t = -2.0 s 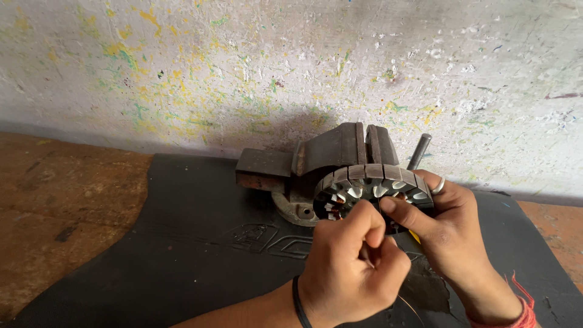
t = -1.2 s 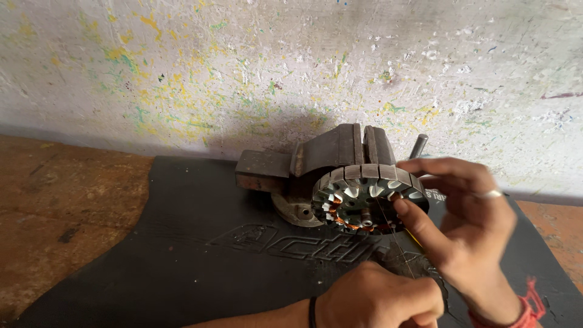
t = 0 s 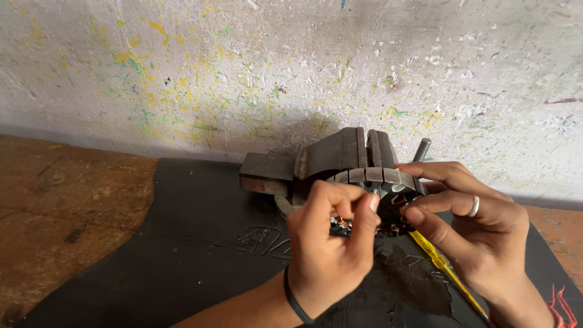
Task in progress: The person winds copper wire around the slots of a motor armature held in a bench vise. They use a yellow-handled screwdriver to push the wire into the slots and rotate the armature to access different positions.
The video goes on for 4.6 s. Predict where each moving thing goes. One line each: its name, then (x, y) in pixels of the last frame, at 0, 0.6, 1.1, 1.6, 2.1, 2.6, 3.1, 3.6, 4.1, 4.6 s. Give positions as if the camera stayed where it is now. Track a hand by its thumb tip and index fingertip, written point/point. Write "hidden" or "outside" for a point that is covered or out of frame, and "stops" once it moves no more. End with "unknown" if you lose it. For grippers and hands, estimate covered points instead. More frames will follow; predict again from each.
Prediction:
thin copper wire: (383, 198) (381, 203) (400, 203) (404, 203) (387, 197) (380, 210) (387, 224) (386, 230) stops
left hand: (374, 198)/(350, 209) (378, 197)/(350, 210) (396, 214)/(369, 211) (402, 212)/(382, 201) (383, 202)/(368, 193) (378, 215)/(368, 215) (383, 227)/(380, 222) (382, 236)/(378, 241) (402, 265)/(396, 270) (429, 294)/(414, 295)
right hand: (410, 215)/(409, 208) (411, 218)/(423, 196) (403, 206)/(417, 172) (403, 207)/(410, 169) (402, 204)/(401, 168) (401, 207)/(392, 171) (406, 203)/(391, 180) (404, 207)/(391, 183) (400, 205)/(392, 188) (392, 208)/(390, 194)

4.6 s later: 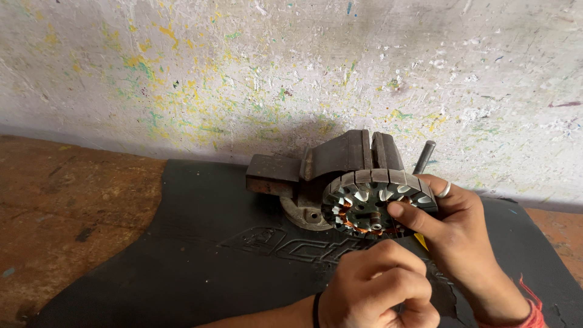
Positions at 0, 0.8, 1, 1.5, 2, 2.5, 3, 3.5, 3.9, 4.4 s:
thin copper wire: (394, 232) (388, 216) (397, 227) (402, 240) (399, 241) (411, 251) (416, 239) (398, 199) (403, 194) (399, 190)
left hand: (432, 293)/(417, 293) (390, 222)/(376, 224) (404, 236)/(383, 241) (434, 285)/(403, 290) (429, 287)/(397, 297) (445, 324)/(413, 323) (433, 276)/(419, 279) (394, 206)/(390, 188) stops
right hand: (396, 209)/(394, 196) (406, 215)/(407, 173) (406, 211)/(414, 165) (396, 208)/(400, 148) (388, 210)/(395, 153) (398, 220)/(410, 194) (404, 220)/(402, 208) (413, 209)/(415, 201) (431, 193)/(443, 184) (414, 199)/(424, 174)

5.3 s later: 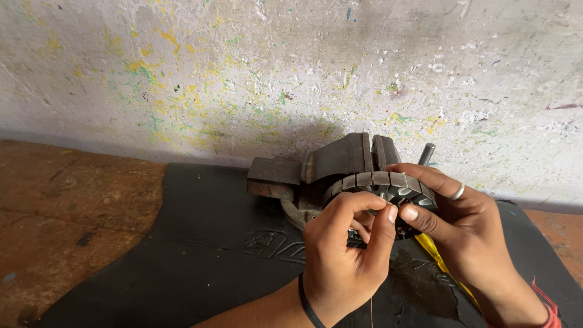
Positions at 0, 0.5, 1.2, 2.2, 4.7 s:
thin copper wire: (389, 204) (394, 211) (392, 230) (399, 244) (431, 259)
left hand: (393, 210)/(381, 201) (396, 215)/(387, 210) (400, 235)/(381, 239) (408, 251)/(389, 257) outside
right hand: (407, 209)/(401, 173) (411, 211)/(398, 179) (405, 211)/(396, 186) (403, 204)/(399, 192) (393, 227)/(399, 214)

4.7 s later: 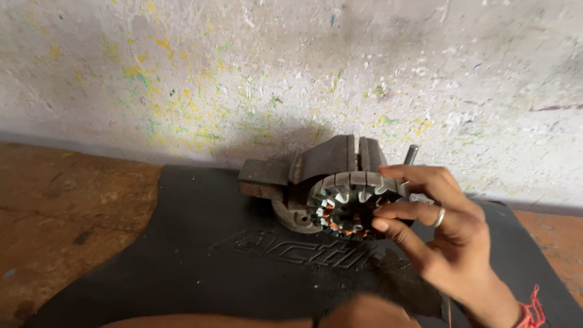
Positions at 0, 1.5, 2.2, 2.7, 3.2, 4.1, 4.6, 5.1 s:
thin copper wire: (410, 255) (368, 210) (366, 223) (370, 227) (372, 233) (386, 247) (392, 257) (397, 267)
left hand: outside (375, 214)/(359, 216) (372, 228)/(356, 235) (375, 232)/(361, 232) (386, 262)/(371, 264) (414, 307)/(391, 306) outside outside
right hand: (375, 225)/(379, 212) (384, 216)/(390, 173) (385, 215)/(381, 180) (386, 217)/(374, 184) (389, 208)/(382, 184) (383, 207)/(381, 192) stops

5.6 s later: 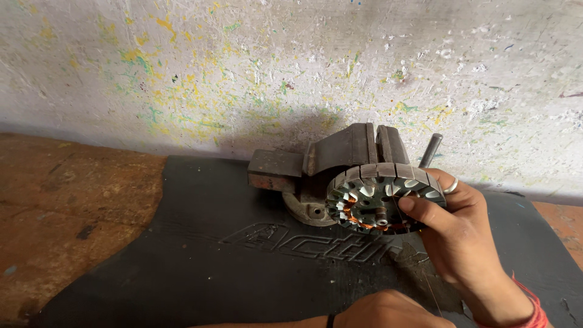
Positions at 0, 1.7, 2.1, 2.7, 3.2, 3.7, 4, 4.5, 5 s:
thin copper wire: (419, 264) (420, 265) (414, 253) (405, 202) (402, 195) (398, 191) (387, 195) (380, 203) (391, 217)
right hand: (409, 202)/(404, 184) (419, 211)/(432, 181) (398, 220)/(400, 204) (414, 206)/(416, 195) (423, 196)/(435, 185) (417, 193)/(431, 167) (406, 202)/(420, 161) (402, 213)/(402, 162) (396, 219)/(394, 166)

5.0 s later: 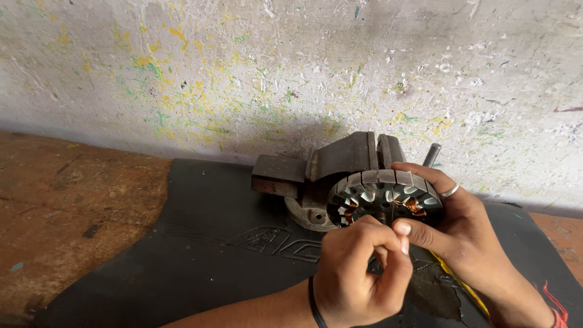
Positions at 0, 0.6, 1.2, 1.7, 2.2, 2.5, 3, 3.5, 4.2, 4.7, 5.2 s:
thin copper wire: (394, 221) (400, 234) (400, 237) (407, 248) (410, 253) (408, 255) (406, 258) (411, 261) (414, 238) (402, 204) (403, 197)
left hand: (402, 242)/(393, 241) (412, 252)/(397, 253) (419, 270)/(403, 271) (438, 309)/(422, 303) (436, 322)/(420, 323) outside outside outside (416, 266)/(401, 266) (396, 211)/(388, 188) (398, 208)/(391, 184)
right hand: (398, 225)/(396, 174) (407, 217)/(394, 178) (406, 217)/(399, 184) (415, 218)/(406, 188) (409, 209)/(408, 189) (404, 211)/(403, 186) (405, 211)/(401, 189) (423, 214)/(439, 177) (405, 223)/(405, 208) (420, 219)/(415, 207) (430, 200)/(438, 189)

